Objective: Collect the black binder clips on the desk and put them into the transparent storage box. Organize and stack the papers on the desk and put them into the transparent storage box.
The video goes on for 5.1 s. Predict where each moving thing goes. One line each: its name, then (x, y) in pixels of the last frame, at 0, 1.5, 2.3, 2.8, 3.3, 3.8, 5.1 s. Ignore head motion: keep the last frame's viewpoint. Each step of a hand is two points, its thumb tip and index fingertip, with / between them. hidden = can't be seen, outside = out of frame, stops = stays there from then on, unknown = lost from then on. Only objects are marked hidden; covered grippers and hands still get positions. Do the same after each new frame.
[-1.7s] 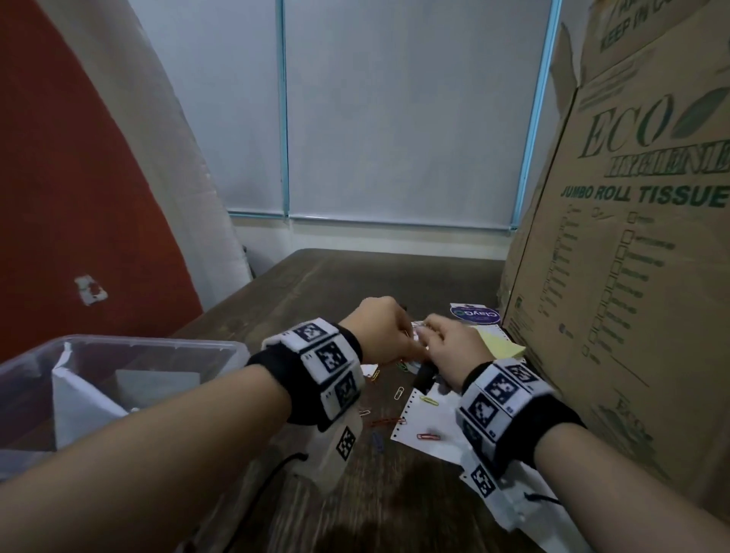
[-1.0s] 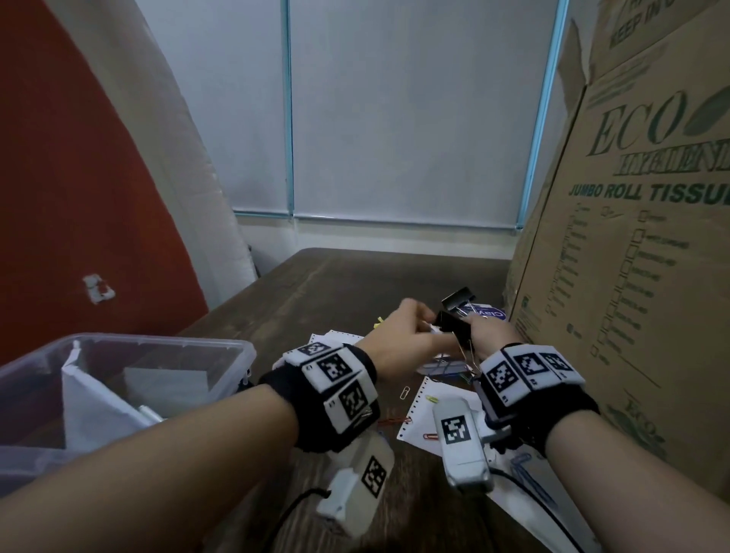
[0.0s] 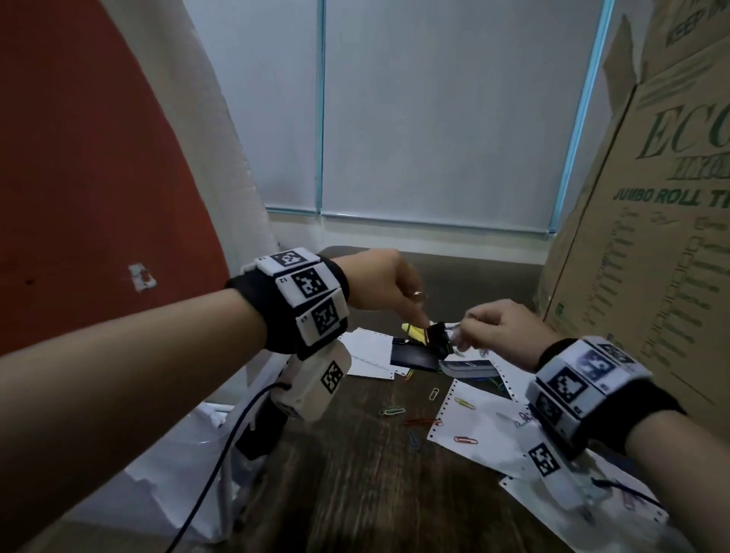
black binder clips: (439, 339) hidden hidden (95, 486) hidden hidden hidden
white perforated paper sheet: (479, 426) (479, 426) (479, 426) (479, 426) (479, 426) (479, 426) (448, 414)

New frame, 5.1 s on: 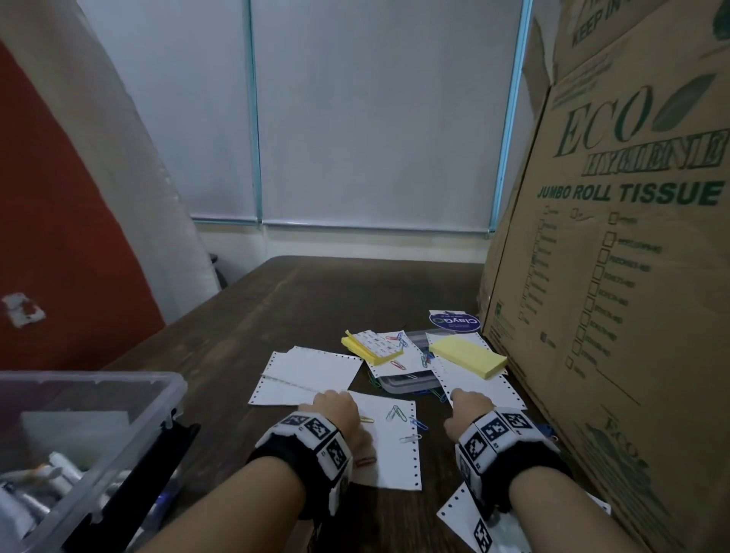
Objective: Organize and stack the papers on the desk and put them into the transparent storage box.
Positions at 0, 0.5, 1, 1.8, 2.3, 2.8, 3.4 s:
white perforated paper sheet: (382, 442) (390, 428) (379, 321) (408, 334) (411, 358) (403, 379) (359, 365)
white perforated paper sheet: (479, 380) (479, 380) (479, 378) (465, 343) (467, 360) (429, 344) (382, 339)
white perforated paper sheet: (479, 519) (479, 519) (479, 519) (479, 519) (479, 519) (479, 519) (517, 548)
left hand: (360, 422)/(342, 399) (372, 409)/(374, 394) (360, 399)/(371, 345) (369, 359)/(393, 347) (386, 347)/(394, 314) (420, 345)/(392, 336) (373, 347)/(354, 319)
right hand: (452, 417)/(456, 405) (447, 408)/(441, 390) (452, 404)/(450, 387) (450, 370)/(458, 367) (468, 342)/(467, 339) (436, 297)/(448, 278) (489, 487)/(469, 476)

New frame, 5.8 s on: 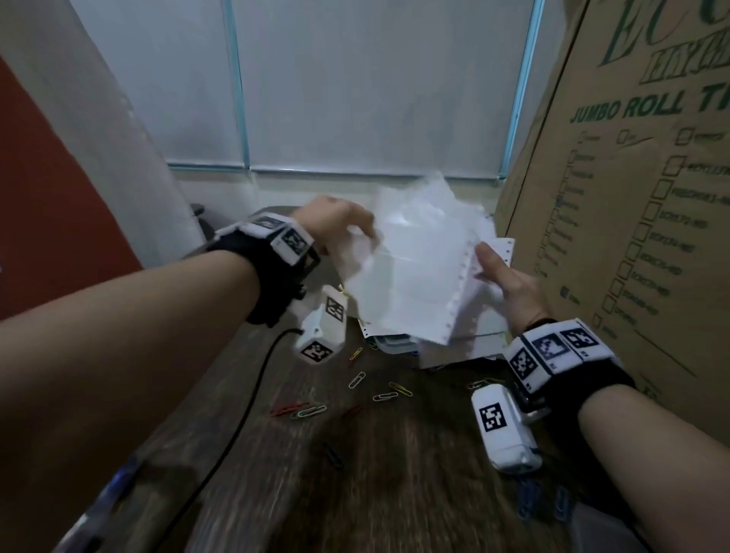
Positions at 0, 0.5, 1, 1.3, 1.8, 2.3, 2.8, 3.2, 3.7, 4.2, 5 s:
pair of white perforated sheets: (413, 262) (476, 301) (488, 300) (485, 295) (462, 384) (397, 424) (382, 420) (385, 387) (358, 416) (392, 393) (378, 407)
white perforated paper sheet: hidden (393, 313) (380, 307) (351, 255) (398, 350) (374, 386) (369, 402) (390, 377) (365, 405) (396, 386) (383, 397)
yellow sticky pad with patterned backing: (338, 282) (338, 282) (382, 299) (372, 309) stops
left hand: (376, 236)/(373, 234) (388, 310)/(365, 312) (351, 275)/(338, 278) (348, 200)/(339, 203) (439, 285)/(460, 262) (375, 302)/(371, 278) (349, 320)/(333, 304) (351, 364)/(332, 306) (388, 317)/(373, 308) (318, 292)/(318, 328) (368, 380)/(359, 343)
right hand: (471, 245)/(465, 274) (485, 292)/(498, 302) (498, 291)/(514, 299) (496, 284)/(505, 277) (428, 300)/(438, 305) (400, 318)/(389, 340) (386, 324)/(394, 305) (408, 374)/(393, 355) (376, 384)/(374, 356) (438, 393)/(432, 363) (428, 390)/(425, 350)

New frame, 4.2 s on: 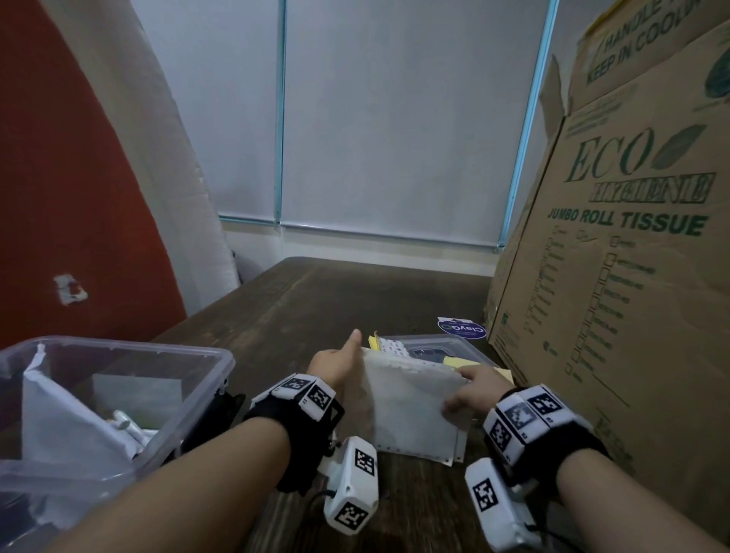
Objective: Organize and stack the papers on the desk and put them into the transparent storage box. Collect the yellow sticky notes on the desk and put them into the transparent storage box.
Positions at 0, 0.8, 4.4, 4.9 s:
pair of white perforated sheets: (413, 407) (404, 413) hidden (20, 510)
white perforated paper sheet: (413, 407) (404, 413) hidden (20, 510)
left hand: (358, 330)/(352, 360) (394, 398)/(388, 370) unknown

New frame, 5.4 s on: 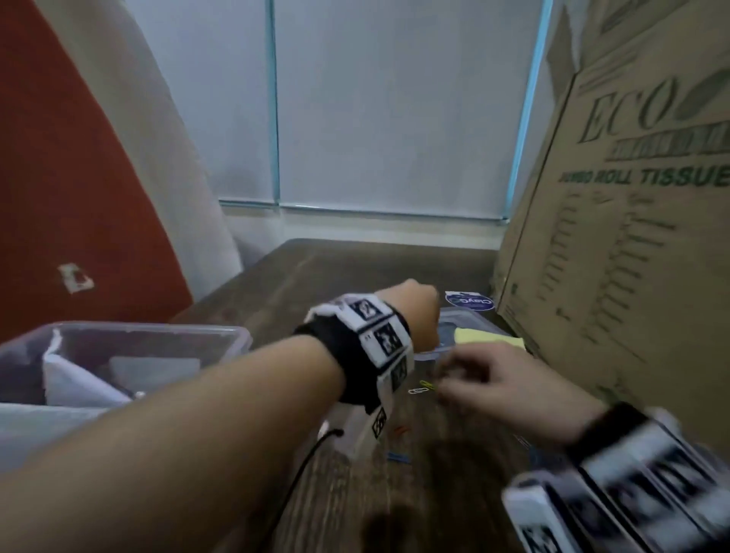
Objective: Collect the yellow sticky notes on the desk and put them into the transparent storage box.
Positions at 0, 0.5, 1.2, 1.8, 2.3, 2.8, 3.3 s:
yellow sticky pad with patterned backing: (403, 326) (403, 326) (407, 326) (405, 231) (442, 277) (422, 281) hidden
long yellow sticky pad: (488, 339) (477, 342) (471, 342) (466, 304) (452, 318) (430, 310) hidden

